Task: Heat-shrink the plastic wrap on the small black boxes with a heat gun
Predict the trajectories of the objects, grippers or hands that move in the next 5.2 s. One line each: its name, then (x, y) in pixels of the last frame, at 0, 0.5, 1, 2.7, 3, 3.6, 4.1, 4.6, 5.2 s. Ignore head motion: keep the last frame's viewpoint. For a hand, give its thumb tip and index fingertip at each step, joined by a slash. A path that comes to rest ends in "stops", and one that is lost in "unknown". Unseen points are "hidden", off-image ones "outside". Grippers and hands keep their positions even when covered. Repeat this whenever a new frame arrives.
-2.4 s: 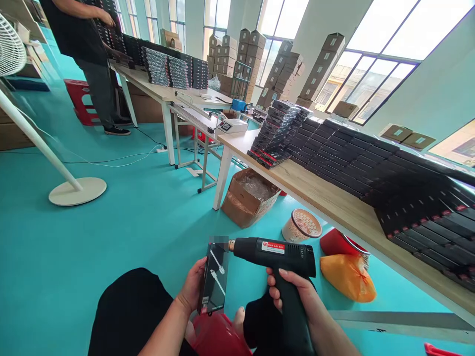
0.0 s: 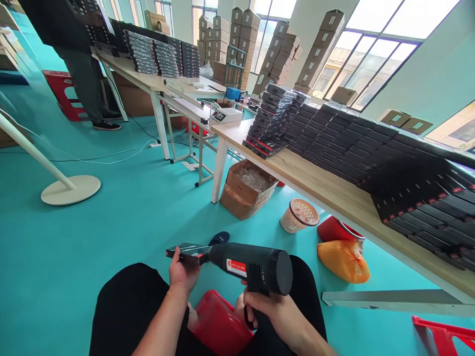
black heat gun: (254, 267) (241, 278) (252, 273) (271, 249) (269, 234) (254, 289) (282, 287) (288, 263) (280, 251)
small black shrink-wrapped box: (189, 254) (191, 255) (194, 256) hidden (212, 271) (206, 266) (199, 263) (204, 271) (210, 276)
right hand: (249, 295)/(248, 301) (238, 310)/(242, 323) (254, 304)/(243, 298) (271, 270)/(263, 270) (269, 253)/(263, 256) (265, 318)/(261, 311) (293, 310)/(278, 314) (290, 276)/(280, 277) (280, 265)/(271, 267)

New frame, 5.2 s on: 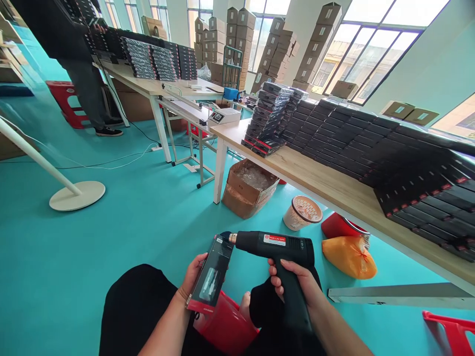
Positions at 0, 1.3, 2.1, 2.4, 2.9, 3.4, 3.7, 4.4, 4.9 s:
black heat gun: (278, 247) (244, 276) (261, 258) (276, 265) (274, 279) (278, 245) (266, 232) (285, 246) (256, 254)
small black shrink-wrapped box: (211, 275) (211, 256) (196, 257) (196, 254) (199, 259) (211, 269) (213, 275) (215, 251) (207, 255)
left hand: (210, 254)/(222, 257) (204, 251)/(212, 249) (186, 251)/(193, 243) (190, 253)/(193, 242) (192, 257)/(197, 246) (206, 260)/(208, 257) (210, 263)/(214, 260) (210, 257)/(211, 247) (210, 258)/(213, 249)
right hand: (279, 261)/(270, 263) (256, 313)/(255, 312) (254, 285)/(250, 288) (279, 287)/(269, 287) (280, 304)/(271, 303) (278, 265)/(270, 267) (266, 251)/(261, 253) (288, 262)/(280, 264) (264, 278)/(259, 275)

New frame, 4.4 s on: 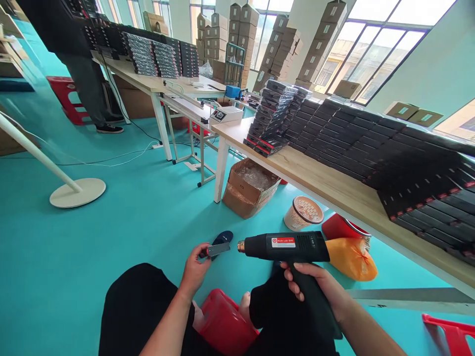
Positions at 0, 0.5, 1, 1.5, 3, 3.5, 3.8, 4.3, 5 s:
black heat gun: (288, 248) (258, 256) (260, 257) (282, 249) (277, 248) (265, 241) (257, 274) (276, 261) (249, 240)
small black shrink-wrapped box: (215, 251) (208, 255) (210, 255) (221, 252) (221, 252) (212, 256) (202, 258) (201, 270) (210, 272)
left hand: (210, 256)/(211, 247) (211, 258)/(214, 249) (210, 258)/(214, 248) (211, 255)/(214, 247) (211, 254)/(213, 246) (206, 254)/(211, 248) (197, 254)/(201, 248) (201, 246)/(214, 245) (206, 249)/(216, 251)
right hand: (291, 264)/(283, 267) (266, 281)/(261, 278) (260, 283)/(257, 280) (278, 273)/(273, 272) (263, 275)/(260, 273) (265, 265)/(260, 262) (263, 302)/(259, 299) (274, 275)/(268, 279) (250, 263)/(247, 260)

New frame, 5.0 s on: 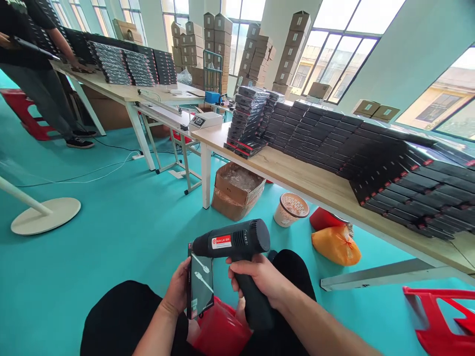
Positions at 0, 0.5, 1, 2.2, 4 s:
black heat gun: (234, 242) (250, 270) (256, 257) (247, 264) (254, 274)
small black shrink-wrapped box: (200, 281) (187, 270) hidden (196, 272) (185, 283)
left hand: (195, 258)/(205, 259) (177, 261)/(186, 257) unknown
right hand: (235, 264)/(233, 263) (254, 303)/(249, 300) (253, 282)/(250, 281) (256, 288)/(253, 286) (271, 299)/(265, 296)

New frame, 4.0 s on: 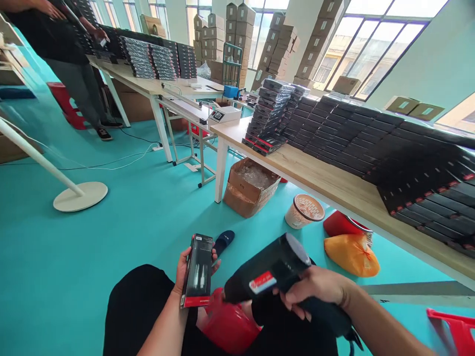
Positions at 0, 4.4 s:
black heat gun: (269, 272) (288, 259)
left hand: (197, 247)/(213, 244) (222, 266)/(220, 260)
right hand: (286, 300)/(279, 296) (295, 278)/(287, 280)

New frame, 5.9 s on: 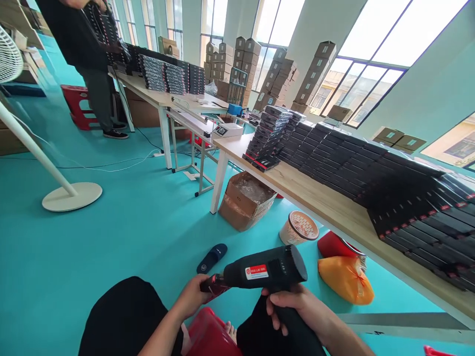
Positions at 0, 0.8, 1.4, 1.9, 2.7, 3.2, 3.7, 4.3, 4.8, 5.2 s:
black heat gun: (266, 271) (265, 288) (264, 304) (252, 268) (249, 317) (267, 288) (246, 284) (262, 296) (274, 265) (239, 286)
small black shrink-wrapped box: (213, 286) (189, 280) (199, 285) (202, 290) (201, 285) (199, 280) (196, 276) (192, 271) (206, 284) (204, 271)
left hand: (218, 293)/(216, 287) (187, 264)/(196, 268) (207, 266)/(202, 268) (205, 263)/(209, 267) (199, 257)/(211, 270) (193, 258)/(209, 264) unknown

